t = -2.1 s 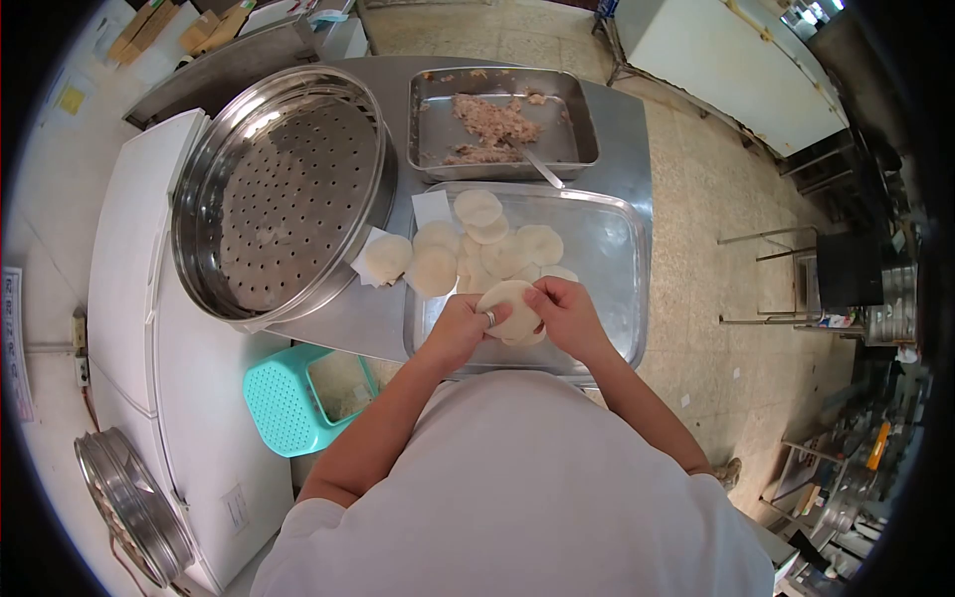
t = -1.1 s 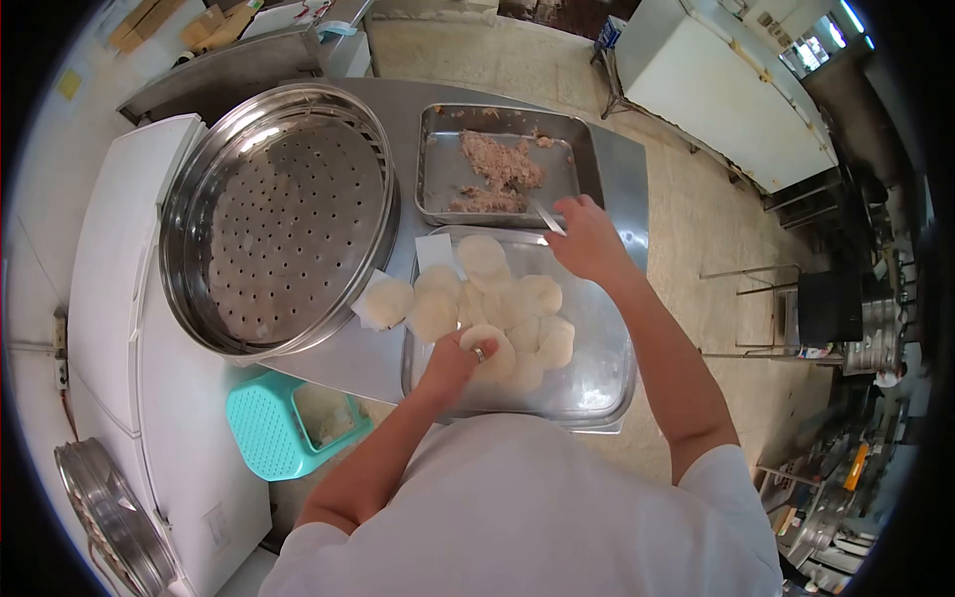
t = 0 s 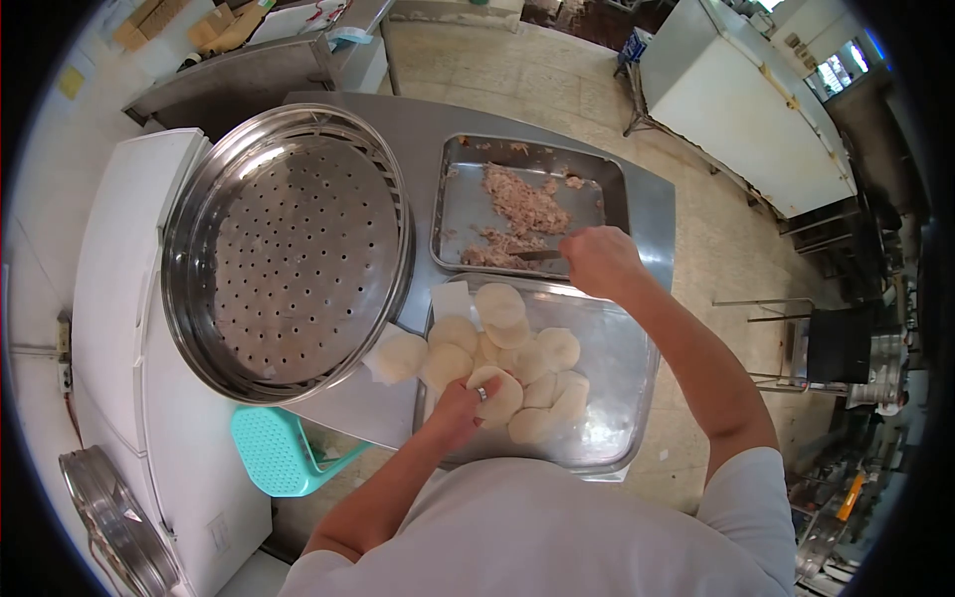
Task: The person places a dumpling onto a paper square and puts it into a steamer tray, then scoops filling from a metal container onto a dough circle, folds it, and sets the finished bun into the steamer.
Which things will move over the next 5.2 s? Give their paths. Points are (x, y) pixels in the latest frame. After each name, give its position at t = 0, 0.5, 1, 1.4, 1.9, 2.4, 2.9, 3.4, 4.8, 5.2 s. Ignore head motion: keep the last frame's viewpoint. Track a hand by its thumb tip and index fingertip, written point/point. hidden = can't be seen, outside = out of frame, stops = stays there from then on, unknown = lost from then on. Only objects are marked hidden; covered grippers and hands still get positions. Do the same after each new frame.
dough wrapper / filled bun: (495, 396) (490, 385) (504, 339) (514, 304) (500, 316) (453, 328) (449, 348) (456, 324) (498, 253) (482, 257)
metal filling spatula: (543, 254) (544, 263) (569, 265) (547, 322) (535, 334) (565, 281) (502, 251) (522, 256) (571, 258) (588, 320)
left hand: (496, 379)/(509, 375) (477, 358)/(497, 357) (484, 315)/(513, 312) (482, 286)/(514, 275) (464, 293)/(495, 283) (454, 320)/(461, 306) (444, 336)/(459, 327) (438, 304)/(465, 301) (468, 222)/(500, 227) (484, 244)/(493, 235)
right hand: (581, 262)/(577, 262) (573, 270)/(575, 273) (587, 288)/(582, 292) (563, 356)/(554, 336) (585, 381)/(571, 354) (602, 310)/(584, 287) (546, 257)/(537, 255) (560, 270)/(547, 262) (591, 303)/(585, 284) (599, 354)/(587, 339)

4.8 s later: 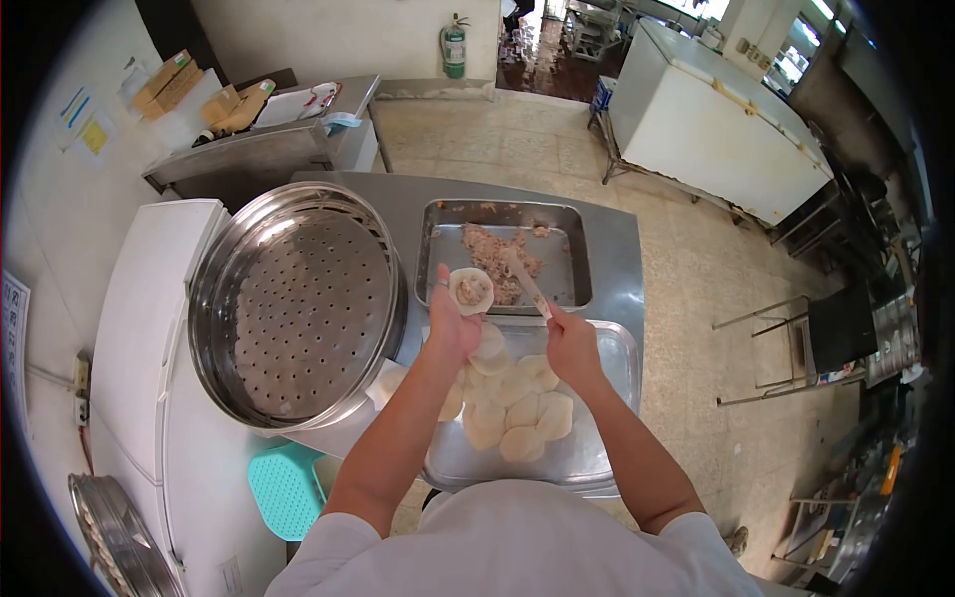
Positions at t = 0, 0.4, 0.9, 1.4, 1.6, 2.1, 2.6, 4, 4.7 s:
dough wrapper / filled bun: (470, 291) (457, 296) (473, 301) (470, 299) (463, 302) (460, 330) (444, 374) (525, 446) (530, 443)
metal filling spatula: (530, 287) (552, 337) (510, 319) (513, 310) (525, 312) (550, 328) (518, 308) (530, 326) (530, 326)
left hand: (442, 268)/(470, 270) (457, 284)/(465, 278) (469, 289)/(478, 281) (460, 291)/(467, 283) (451, 293)/(457, 284) (452, 321)/(462, 308) (446, 368)/(452, 353) (535, 449)/(536, 431) (533, 437)/(536, 425)
right hand: (552, 322)/(545, 307) (565, 365)/(555, 354) (549, 372)/(537, 335) (542, 356)/(532, 324) (538, 348)/(529, 340) (571, 351)/(564, 337) (543, 336)/(545, 333) (545, 454)/(543, 457) (559, 449)/(556, 456)

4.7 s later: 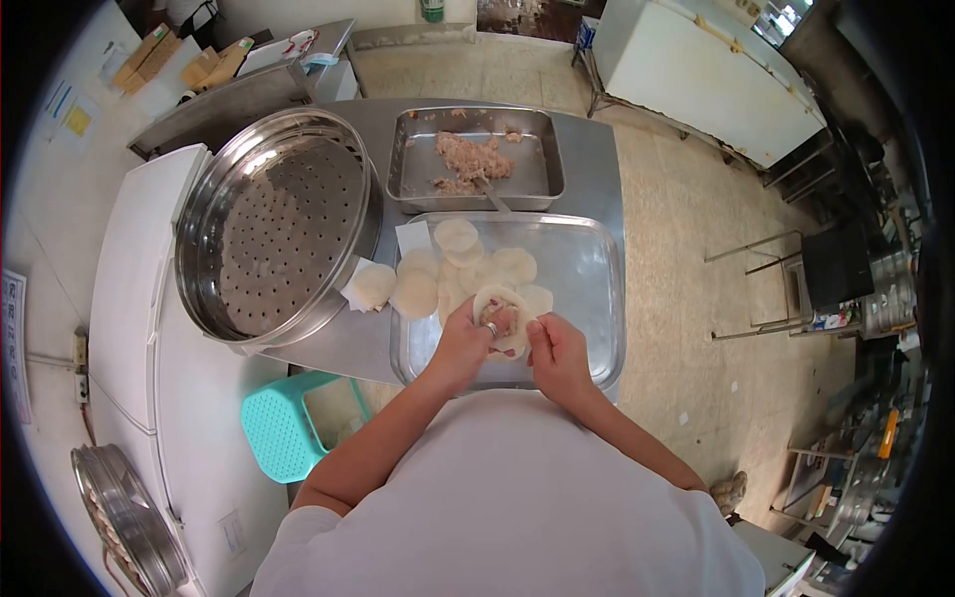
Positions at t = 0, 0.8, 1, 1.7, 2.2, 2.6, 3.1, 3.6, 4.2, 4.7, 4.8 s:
dough wrapper / filled bun: (501, 319) (508, 317) (513, 322) (518, 321) (519, 324) (520, 322) (519, 313) (518, 317) (511, 300) stops
left hand: (503, 312)/(507, 301) (511, 312)/(520, 303) (523, 318)/(528, 311) (529, 316)/(536, 315) (531, 321)/(532, 318) (531, 321)/(537, 319) (525, 310)/(530, 315) (522, 316)/(526, 307) (487, 259)/(517, 285) (483, 261)/(510, 285) (481, 258)/(509, 286)
right hand: (532, 323)/(530, 335) (539, 315)/(536, 314) (537, 317)/(535, 316) (543, 319)/(543, 318) (546, 320)/(548, 319) (542, 321)/(544, 314) (541, 322)/(544, 316) (540, 320)/(543, 318) (521, 307)/(520, 304) (523, 306)/(524, 297) (523, 302)/(524, 296)

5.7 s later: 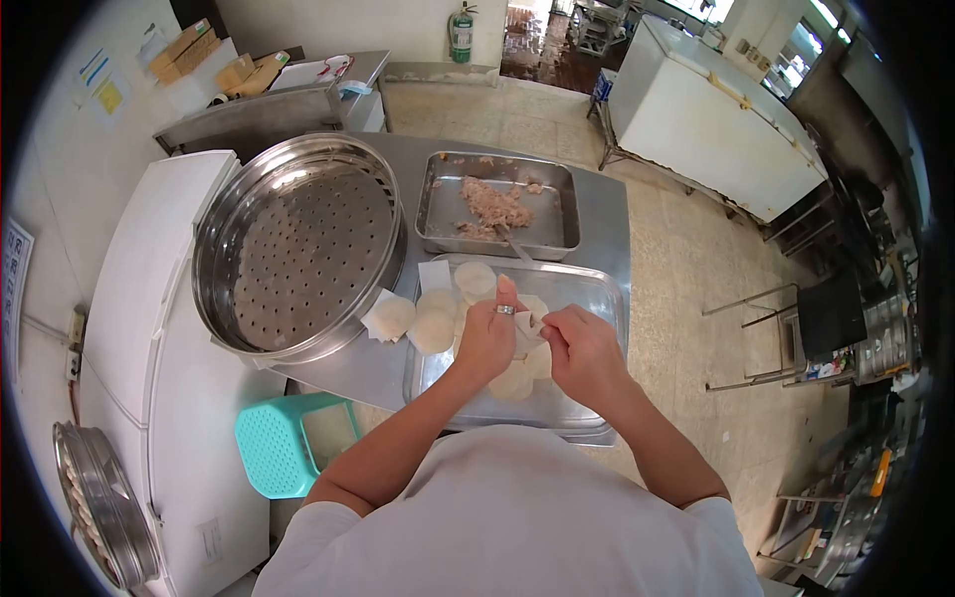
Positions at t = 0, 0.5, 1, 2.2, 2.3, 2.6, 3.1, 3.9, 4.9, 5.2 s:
dough wrapper / filled bun: (528, 325) (526, 319) (518, 313) (499, 328) (500, 331) (502, 341) (478, 344) (417, 357) (531, 379) (524, 387)
left hand: (508, 283)/(525, 322) (497, 257)/(531, 305) (484, 254)/(527, 297) (461, 256)/(514, 314) (459, 257)/(513, 317) (466, 271)/(516, 328) (438, 281)/(491, 324) (390, 300)/(434, 340) (484, 319)/(546, 348) (478, 329)/(539, 352)
right hand: (548, 332)/(547, 323) (552, 313)/(547, 308) (545, 309)/(541, 306) (527, 331)/(515, 320) (527, 334)/(515, 326) (520, 342)/(517, 335) (494, 338)/(484, 330) (422, 352)/(428, 351) (531, 400)/(543, 363) (531, 404)/(536, 364)

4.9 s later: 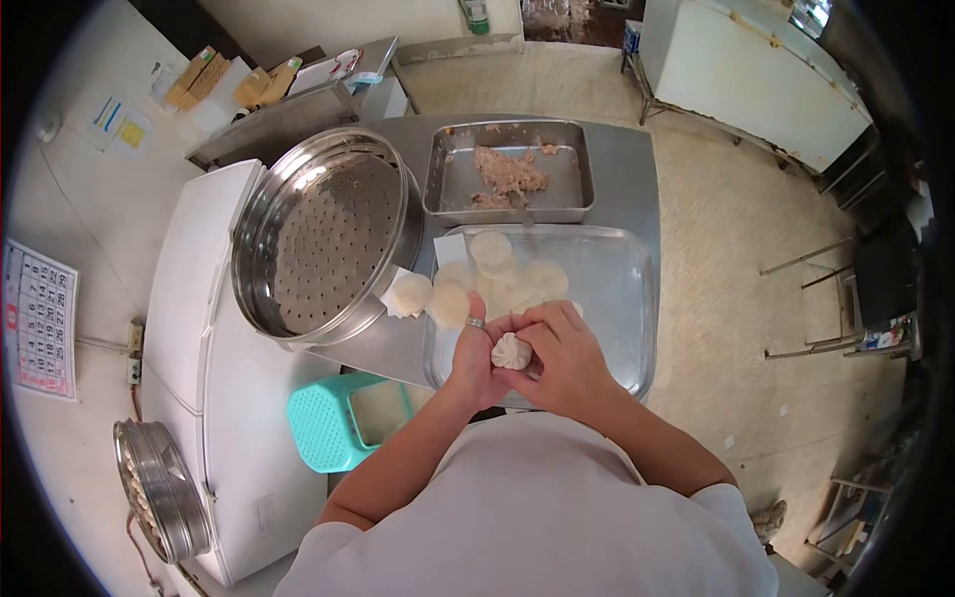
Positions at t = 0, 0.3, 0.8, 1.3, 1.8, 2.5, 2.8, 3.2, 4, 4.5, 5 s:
dough wrapper / filled bun: (512, 352) (508, 360) (468, 295) (432, 291) (491, 319) (535, 345) (539, 356) (546, 361) (543, 356) (465, 321) (323, 251)
white paper square: (451, 249) (451, 249) (451, 249) (451, 249) (451, 249) (451, 249) (451, 249) (454, 247) (451, 245) (362, 247) (325, 258)
left hand: (466, 292)/(532, 319) (466, 302)/(531, 323) (422, 272)/(495, 304) (414, 290)/(450, 308) (441, 247)/(433, 235) (443, 248)/(432, 236) (447, 248)/(436, 238) (445, 241)/(442, 241) (439, 240)/(445, 244) (343, 243)/(350, 243) (310, 263)/(315, 251)
right hand: (511, 375)/(515, 336) (513, 379)/(509, 337) (460, 292)/(462, 275) (430, 269)/(426, 267) (487, 313)/(492, 300) (526, 341)/(532, 329) (532, 350)/(538, 339) (537, 356)/(544, 345) (530, 359)/(542, 339) (446, 328)/(466, 308) (317, 261)/(325, 243)

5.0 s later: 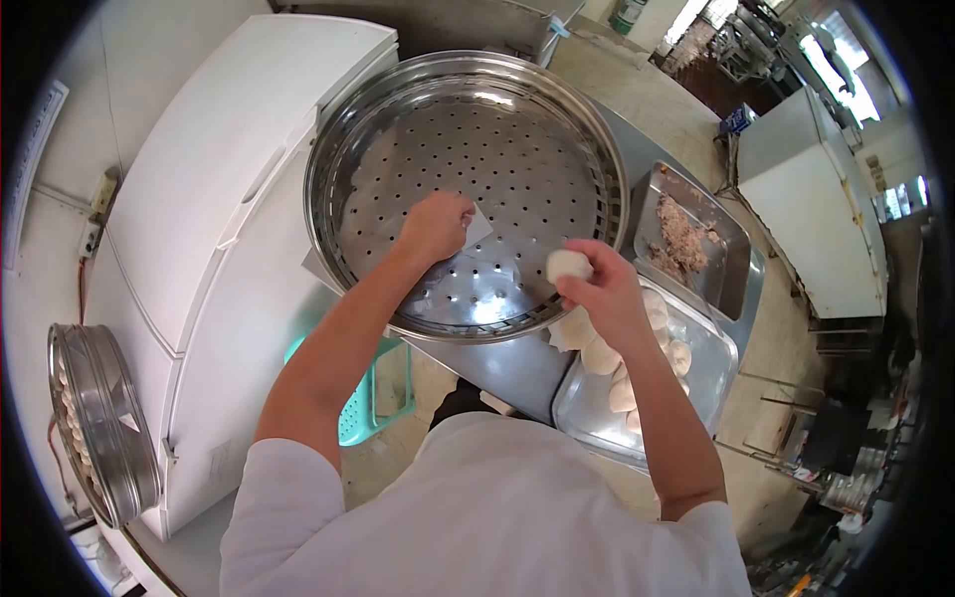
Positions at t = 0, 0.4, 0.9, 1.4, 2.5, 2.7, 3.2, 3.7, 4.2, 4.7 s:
dough wrapper / filled bun: (569, 267) (483, 216) (466, 222) (463, 222) (454, 233) (450, 236) (434, 298) stops
white paper square: (475, 225) (459, 223) (452, 231) (451, 230) (438, 234) (431, 240) (419, 301) (418, 302) (452, 314) (496, 330)
left hand: (458, 226)/(469, 212) (432, 237)/(445, 205) (425, 229)/(440, 205) (427, 224)/(431, 200) (366, 332)/(356, 307) (365, 334)/(355, 310) (353, 333)/(342, 313) (359, 332)/(348, 309) (415, 302)/(410, 276) (620, 392)/(625, 378)
right hand: (561, 281)/(565, 251) (477, 226)/(479, 201) (465, 231)/(462, 212) (465, 233)/(457, 211) (453, 243)/(451, 218) (445, 246)/(444, 224) (441, 311)/(426, 289) (441, 316)/(427, 291) (636, 284)/(640, 282) (694, 380)/(693, 377)

